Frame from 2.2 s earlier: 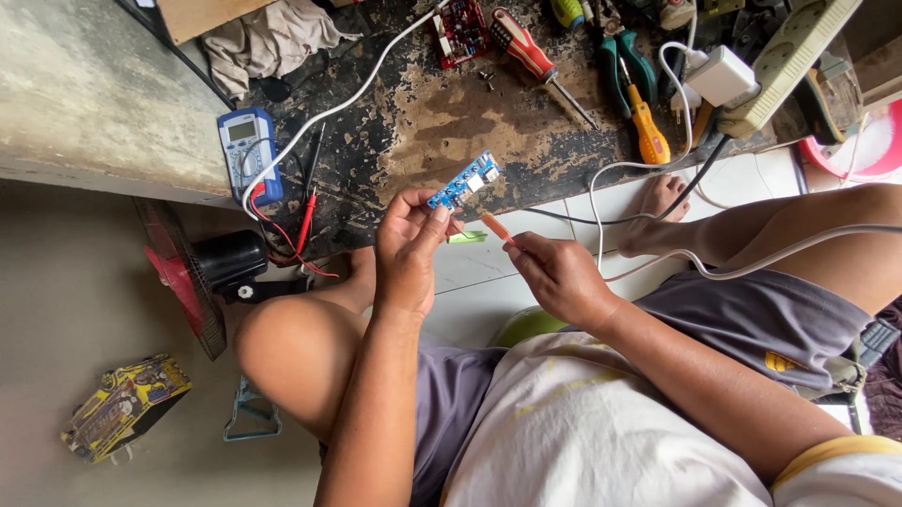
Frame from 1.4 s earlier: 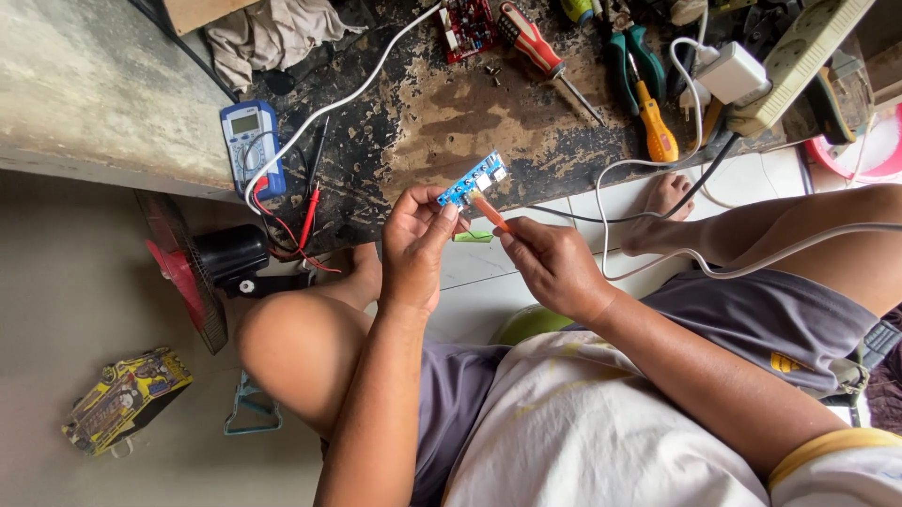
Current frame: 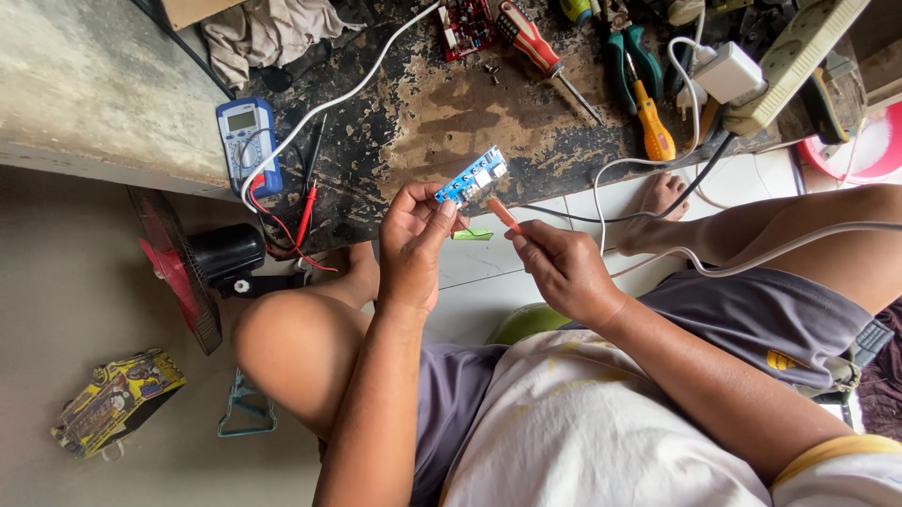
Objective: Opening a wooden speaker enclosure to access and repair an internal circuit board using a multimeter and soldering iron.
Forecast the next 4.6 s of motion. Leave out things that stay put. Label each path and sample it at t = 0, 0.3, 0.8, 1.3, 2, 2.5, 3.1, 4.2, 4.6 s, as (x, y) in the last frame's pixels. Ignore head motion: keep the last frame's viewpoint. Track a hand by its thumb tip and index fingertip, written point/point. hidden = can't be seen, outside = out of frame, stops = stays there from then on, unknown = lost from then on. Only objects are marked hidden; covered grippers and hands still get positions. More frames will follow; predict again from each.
orange toothbrush: (509, 221) (499, 207) (504, 232) (498, 215) (499, 209) (512, 236) (499, 213) (513, 242) (516, 240)
right hand: (521, 238)/(511, 247) (506, 223)/(497, 233) (516, 246)/(507, 256) (506, 231)/(501, 244) (508, 225)/(498, 239) (524, 249)/(514, 261) (509, 230)/(501, 241) (527, 255)/(517, 260) (528, 251)/(519, 254)

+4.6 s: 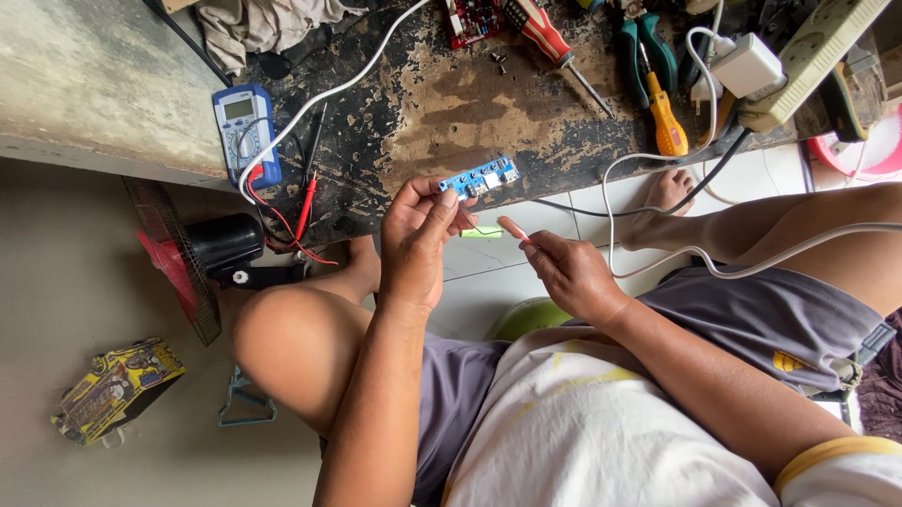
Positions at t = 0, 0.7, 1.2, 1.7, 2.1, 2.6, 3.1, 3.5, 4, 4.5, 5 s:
small blue circuit board with wired green battery: (479, 180) (478, 178) (477, 173) (480, 175) (484, 175) (486, 178) (487, 179) (487, 179) (488, 178) (487, 178) (466, 167)

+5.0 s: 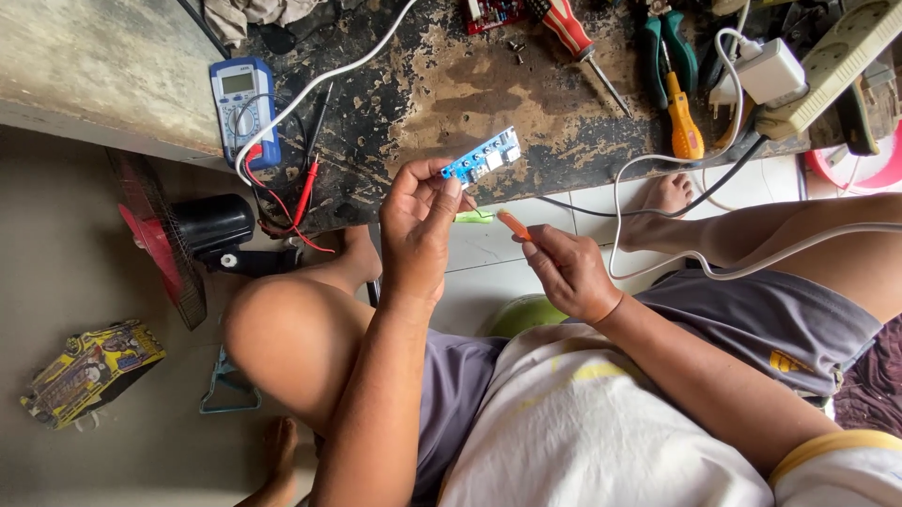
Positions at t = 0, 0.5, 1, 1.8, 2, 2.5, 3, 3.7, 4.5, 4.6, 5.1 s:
small blue circuit board with wired green battery: (481, 158) (491, 160) (488, 155) (491, 160) (480, 154) (483, 159) (484, 160) (489, 159) (491, 163) (492, 160) (497, 168)
orange toothbrush: (521, 232) (514, 195) (526, 205) (516, 190) (508, 219) (516, 234) (512, 236) (514, 242) (528, 209) (518, 208) (508, 196)
left hand: (453, 180)/(451, 167) (469, 184)/(464, 169) (461, 179)/(457, 164) (465, 179)/(460, 167) (452, 176)/(449, 163) (454, 180)/(452, 167) (455, 181)/(454, 169) (459, 180)/(458, 168) (474, 181)/(468, 165) (475, 183)/(471, 165) (487, 186)/(484, 172)
right hand: (530, 242)/(520, 248) (521, 206)/(510, 218) (533, 217)/(519, 225) (527, 204)/(512, 209) (516, 235)/(513, 235) (528, 247)/(522, 248) (522, 249)/(517, 250) (525, 252)/(523, 256) (541, 227)/(524, 226) (531, 221)/(518, 225) (521, 210)/(516, 216)

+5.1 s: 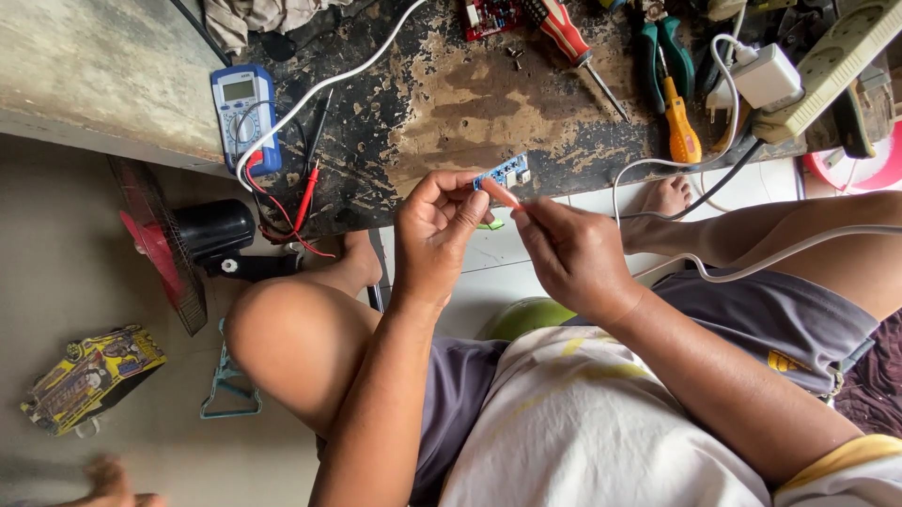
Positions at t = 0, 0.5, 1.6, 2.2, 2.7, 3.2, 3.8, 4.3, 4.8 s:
orange toothbrush: (510, 201) (511, 215) (516, 211) (518, 205) (518, 210) (515, 212) (554, 195) (541, 213) (536, 220)
left hand: (489, 192)/(486, 178) (465, 188)/(463, 172) (477, 193)/(476, 179) (486, 197)/(483, 181) (485, 195)/(484, 183) (476, 201)/(476, 187) (457, 195)/(457, 178) stops
right hand: (523, 216)/(518, 221) (533, 232)/(523, 244) (534, 232)/(538, 246) (535, 224)/(546, 241) (535, 231)/(544, 243) (533, 231)/(546, 246) (571, 207)/(557, 223) (553, 225)/(547, 235) (550, 231)/(541, 241)

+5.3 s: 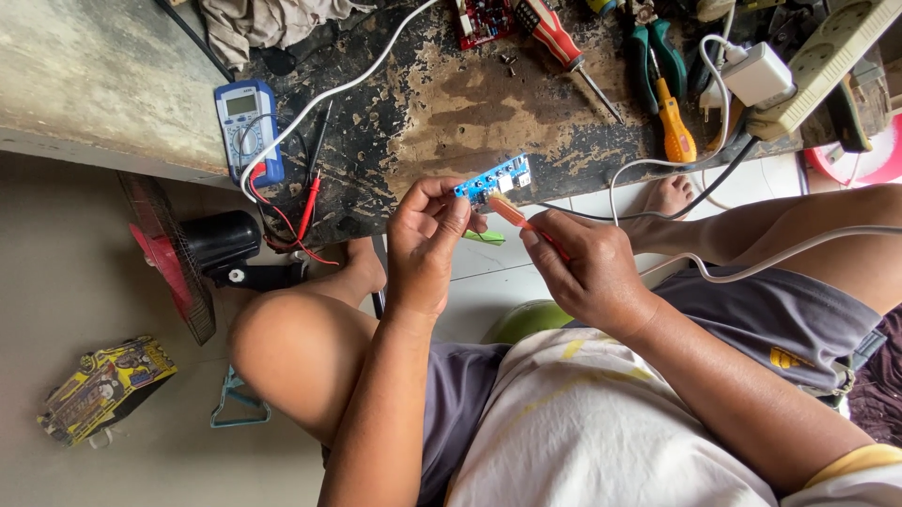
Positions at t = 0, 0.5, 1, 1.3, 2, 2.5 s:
orange toothbrush: (521, 223) (536, 206) (535, 242) (533, 243) (530, 244) (569, 217)
right hand: (532, 232)/(525, 241) (541, 215)/(538, 224) (543, 252)/(539, 258) (541, 254)/(537, 259) (538, 254)/(536, 260) (559, 220)/(558, 218)

